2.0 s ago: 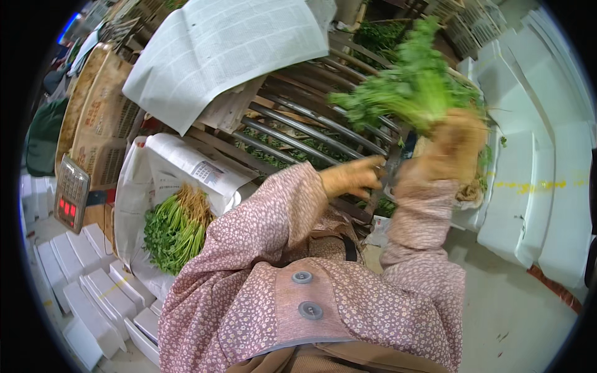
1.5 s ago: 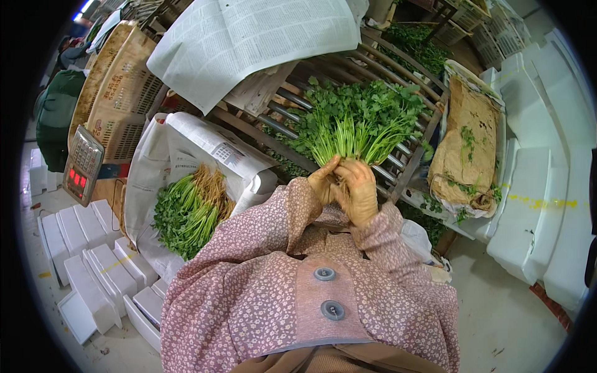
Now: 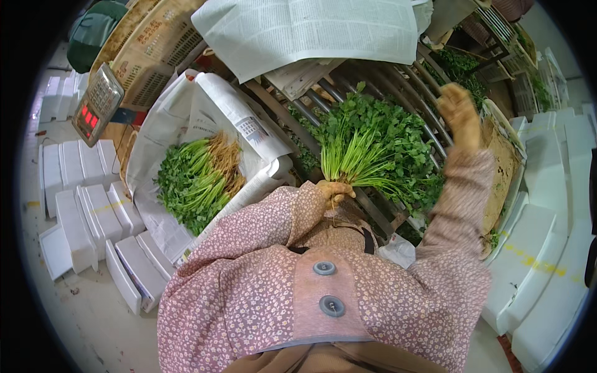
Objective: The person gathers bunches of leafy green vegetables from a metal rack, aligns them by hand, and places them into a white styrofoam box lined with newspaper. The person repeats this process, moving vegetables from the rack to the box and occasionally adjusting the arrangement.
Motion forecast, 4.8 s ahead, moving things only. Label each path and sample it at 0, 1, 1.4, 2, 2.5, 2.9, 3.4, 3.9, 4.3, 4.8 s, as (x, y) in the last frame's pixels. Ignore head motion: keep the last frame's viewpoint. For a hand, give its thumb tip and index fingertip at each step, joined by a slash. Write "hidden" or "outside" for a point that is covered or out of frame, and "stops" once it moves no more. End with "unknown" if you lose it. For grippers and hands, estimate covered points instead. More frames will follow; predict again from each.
bunch of leafy greens: (364, 154) (361, 144) (353, 134) (358, 141) (355, 139) (357, 140) (381, 126) (356, 127) (349, 104) (348, 131)
left hand: (348, 186)/(352, 194) (346, 182)/(350, 183) (354, 176)/(355, 180) (345, 166)/(355, 173) (348, 176)/(350, 177) (346, 174)/(347, 178) (352, 162)/(358, 178) (337, 163)/(343, 174) (340, 167)/(340, 180) (348, 177)/(351, 197)
right hand: (467, 94)/(454, 88) (453, 135)/(442, 132) (356, 157)/(370, 137) (370, 164)/(375, 151) (349, 170)/(358, 151) (363, 175)/(366, 163) (381, 162)/(364, 153) (356, 161)/(348, 157) (342, 135)/(337, 131) (339, 168)/(327, 185)

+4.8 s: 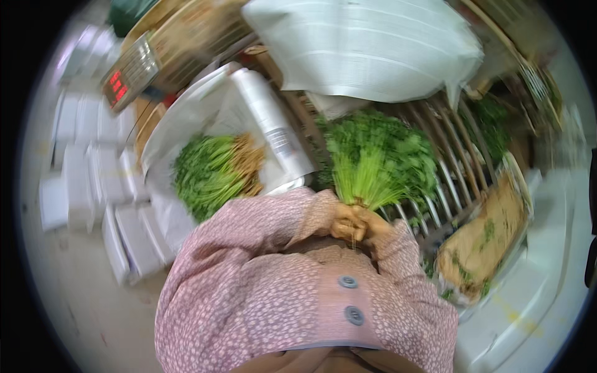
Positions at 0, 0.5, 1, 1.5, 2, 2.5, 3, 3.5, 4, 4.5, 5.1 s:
bunch of leafy greens: (373, 168) (395, 161) (404, 180) (411, 166) (421, 173) (400, 202) (384, 198) (384, 198) (247, 132) (207, 178) (216, 178)
left hand: (364, 211)/(362, 230) (359, 203)/(357, 200) (400, 196)/(383, 153) (401, 200)/(393, 158) (415, 205)/(419, 167) (239, 173)/(228, 156) (235, 208)/(231, 177) (234, 210)/(239, 185) (243, 212)/(241, 193) (217, 201)/(215, 188) (235, 181)/(219, 165)
right hand: (359, 203)/(343, 215) (400, 188)/(394, 197) (371, 209)/(362, 212) (400, 174)/(406, 169) (422, 205)/(401, 183) (420, 216)/(406, 181) (405, 209)/(387, 180) (408, 215)/(388, 187) (271, 171)/(271, 160) (231, 187)/(215, 167) (233, 164)/(229, 151)

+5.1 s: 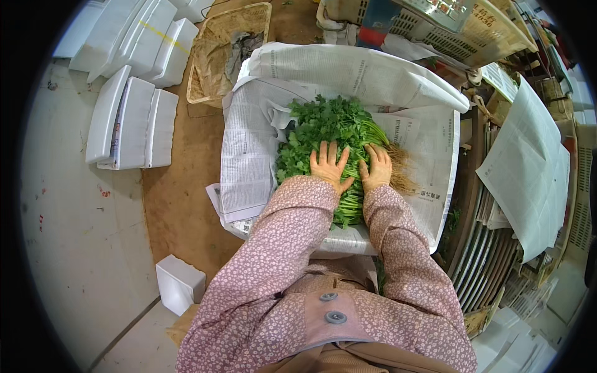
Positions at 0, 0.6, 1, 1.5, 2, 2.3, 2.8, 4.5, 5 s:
bunch of leafy greens: (340, 163) (381, 179) (404, 244) stops
left hand: (351, 178)/(345, 146) (335, 161)/(333, 130) (325, 139)/(325, 115) (328, 132)/(325, 109) (337, 135)/(336, 109) (434, 174)/(434, 155) (357, 326)/(367, 333) (345, 263)/(339, 280) (360, 261)/(359, 269)
right hand: (362, 160)/(369, 144) (395, 193)/(401, 177) (419, 336)/(424, 334) (349, 308)/(357, 320) (355, 307)/(361, 316) (356, 303)/(364, 311) (328, 335)/(331, 337) (249, 360)/(249, 356) (249, 324)/(248, 326)

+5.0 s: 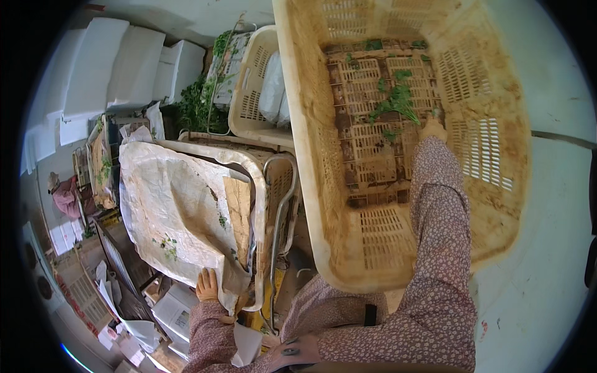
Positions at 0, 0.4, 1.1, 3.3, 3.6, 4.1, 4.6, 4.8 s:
dirty beige plastic crate: (396, 140) (396, 140) (396, 140) (374, 171) (399, 208) (422, 150) (448, 269) outside
loose green sprig: (396, 101) (417, 94) (173, 282) (196, 262) stops
left hand: (211, 279)/(210, 268) (213, 278)/(211, 266) (191, 274)/(208, 262) (192, 285)/(180, 277) (308, 314)/(304, 300) (290, 276)/(274, 263) (334, 252)/(333, 235) (329, 300)/(325, 283)
right hand: (423, 132)/(431, 119) (419, 120)/(417, 116) (211, 291)/(212, 288) (370, 279)/(388, 262) (467, 253)/(490, 248) (504, 179)/(513, 172) (495, 270)/(505, 262) (485, 328)/(494, 320)

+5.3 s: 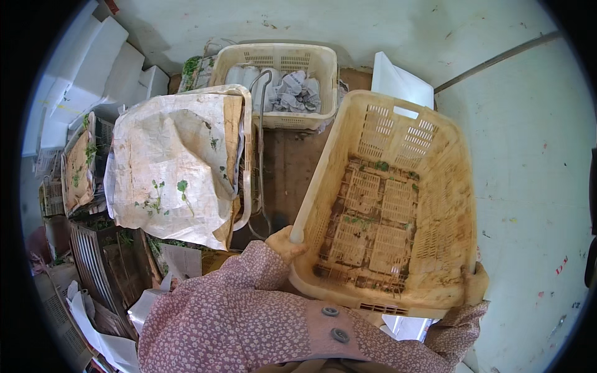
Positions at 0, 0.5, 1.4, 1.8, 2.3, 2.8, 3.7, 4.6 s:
dirty beige plastic crate: (382, 210) (366, 231) (353, 196) stops
white and brown sack sheet: (173, 166) (173, 166) (173, 166) (173, 166) (173, 166) (156, 160) (188, 144) (250, 97)
crumpled newspaper sheet: hidden hidden hidden hidden hidden (189, 192) (143, 220) (164, 139)
left hand: (306, 244)/(306, 233) (302, 250)/(301, 245) (316, 247)/(313, 237) (330, 237)/(329, 234) (241, 221)/(228, 192) (167, 212)/(163, 205) (232, 208)/(225, 199) (152, 171)/(152, 171)
right hand: (464, 268)/(469, 265) (422, 242)/(427, 240) (397, 236)/(404, 235) (383, 225)/(384, 221) (252, 178)/(249, 151) (278, 141)/(275, 136) (215, 151)/(209, 139) (283, 123)/(289, 112)

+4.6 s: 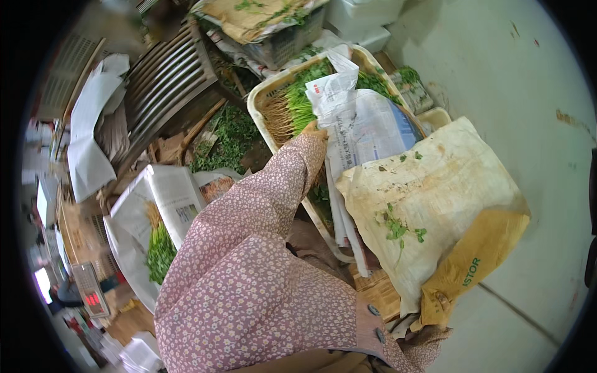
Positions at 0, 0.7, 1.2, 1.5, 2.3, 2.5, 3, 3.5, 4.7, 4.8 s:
dirty beige plastic crate: (375, 291) (375, 291) (375, 291) (375, 291) (351, 303) (333, 322) (251, 367) (227, 360) (195, 356) (191, 353)
white and brown sack sheet: (434, 210) (424, 336) (397, 277) (188, 340) stops
crumpled newspaper sheet: (366, 131) (402, 310) (376, 286) (263, 299) stops
left hand: (326, 131)/(321, 122) (376, 328)/(376, 331) (365, 293)/(370, 292) (384, 236)/(385, 225) (393, 254)/(392, 246) (377, 271)/(376, 263) (277, 329)/(278, 326) (241, 344)/(241, 339) (243, 365)/(244, 362) (240, 362)/(240, 359)
right hand: (443, 296)/(445, 283) (384, 365)/(391, 359) (369, 309)/(382, 307) (325, 318)/(322, 320) (324, 333)/(321, 333) (294, 346)/(292, 347) (190, 364)/(187, 367) (209, 337)/(212, 331) (166, 324)/(163, 319) (164, 321)/(160, 317)

